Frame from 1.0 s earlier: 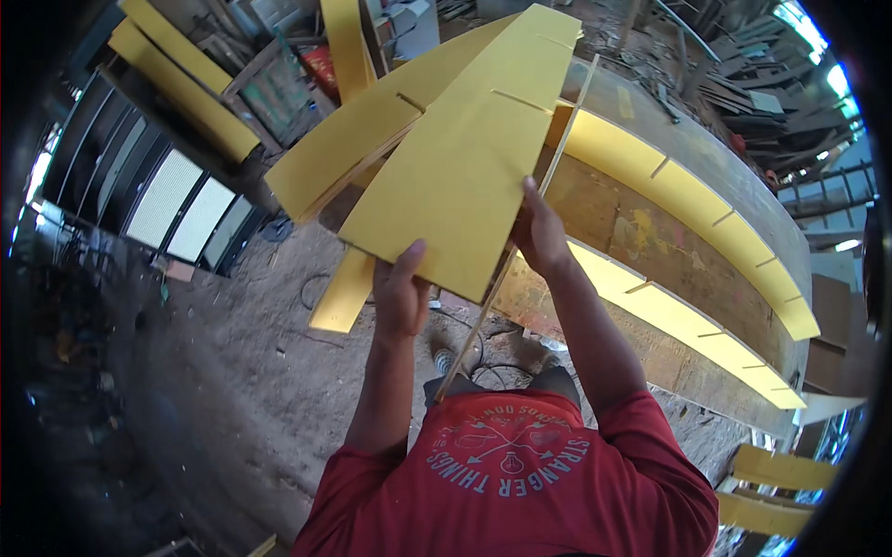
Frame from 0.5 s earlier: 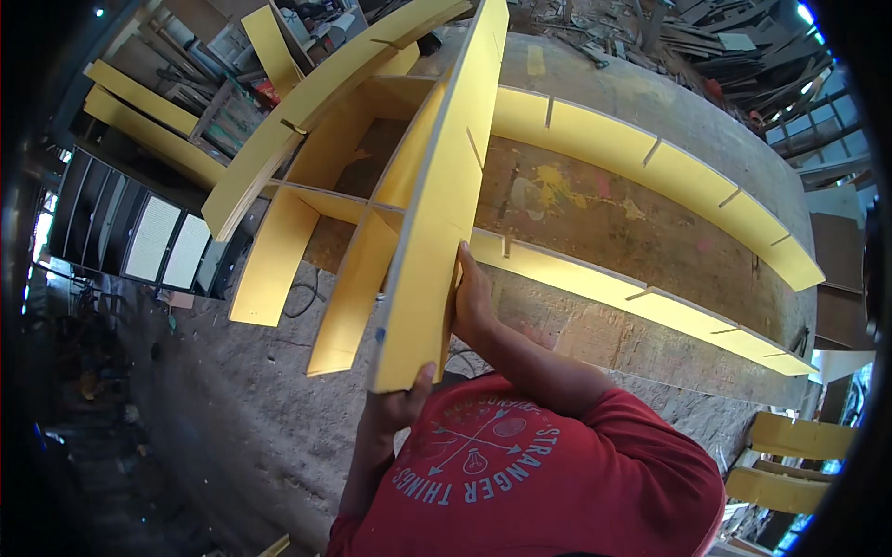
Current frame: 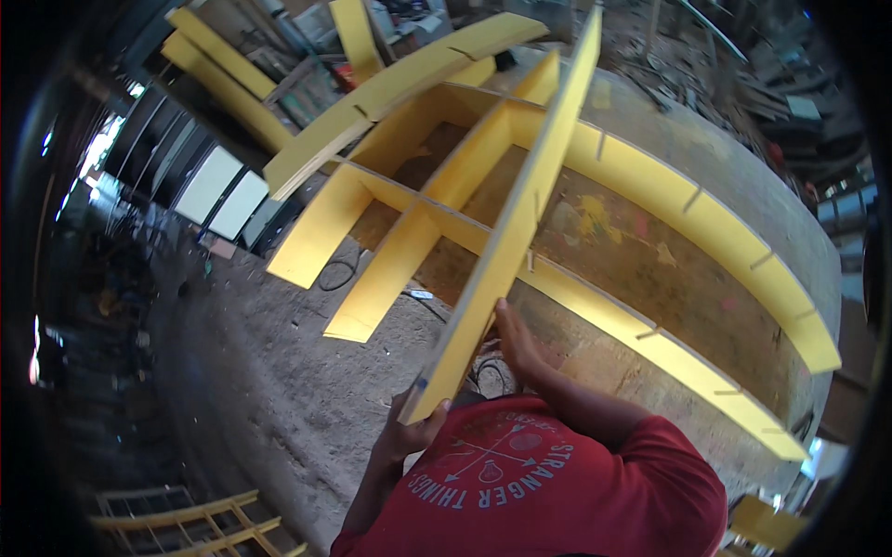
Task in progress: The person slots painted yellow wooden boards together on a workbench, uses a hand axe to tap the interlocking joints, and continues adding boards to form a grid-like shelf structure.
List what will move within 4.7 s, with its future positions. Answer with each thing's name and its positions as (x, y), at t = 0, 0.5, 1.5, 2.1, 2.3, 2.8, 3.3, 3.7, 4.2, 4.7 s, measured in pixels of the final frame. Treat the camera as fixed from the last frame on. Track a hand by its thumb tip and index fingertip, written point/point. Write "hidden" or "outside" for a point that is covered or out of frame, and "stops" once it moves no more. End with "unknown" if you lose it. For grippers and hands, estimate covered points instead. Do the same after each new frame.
yellow slotted wooden board: (524, 216) (511, 232) (549, 244) (547, 241) (542, 241) (534, 253) (550, 241) (559, 228) (548, 241) (545, 247)
left hand: (444, 402)/(446, 384) (448, 396)/(448, 377) (432, 417)/(429, 407) (438, 410)/(433, 403) (449, 411)/(439, 394) (413, 401)/(431, 385) (464, 372)/(443, 361) (462, 374)/(447, 370) (443, 378)/(450, 375) (465, 352)/(482, 363)
right hand: (498, 303)/(481, 314) (531, 116)/(538, 120) (534, 182)/(547, 194) (540, 111)/(548, 119) (518, 153)/(520, 148) (520, 165)/(537, 175) (524, 170)/(542, 177) (540, 144)/(551, 139) (525, 156)/(545, 163) (496, 201)/(513, 201)

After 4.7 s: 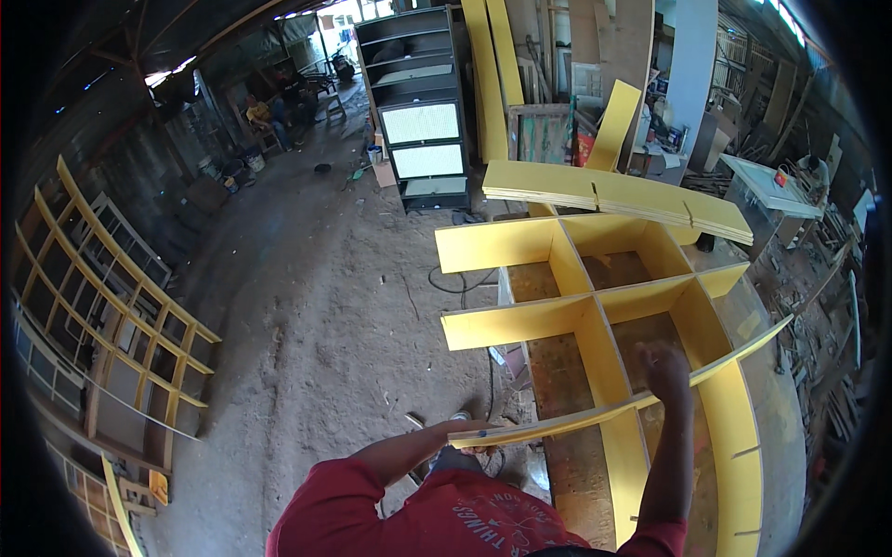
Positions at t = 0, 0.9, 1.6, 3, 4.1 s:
yellow slotted wooden board: (638, 402) (635, 400) (676, 408) stops
left hand: (508, 427)/(508, 445) (506, 427)/(504, 444) (323, 384)/(315, 382) (442, 213)/(444, 216) (577, 170)/(576, 174)
right hand: (642, 345)/(647, 354) (631, 348)/(639, 355) (448, 301)/(482, 249) (492, 195)/(509, 198) (607, 192)/(618, 195)

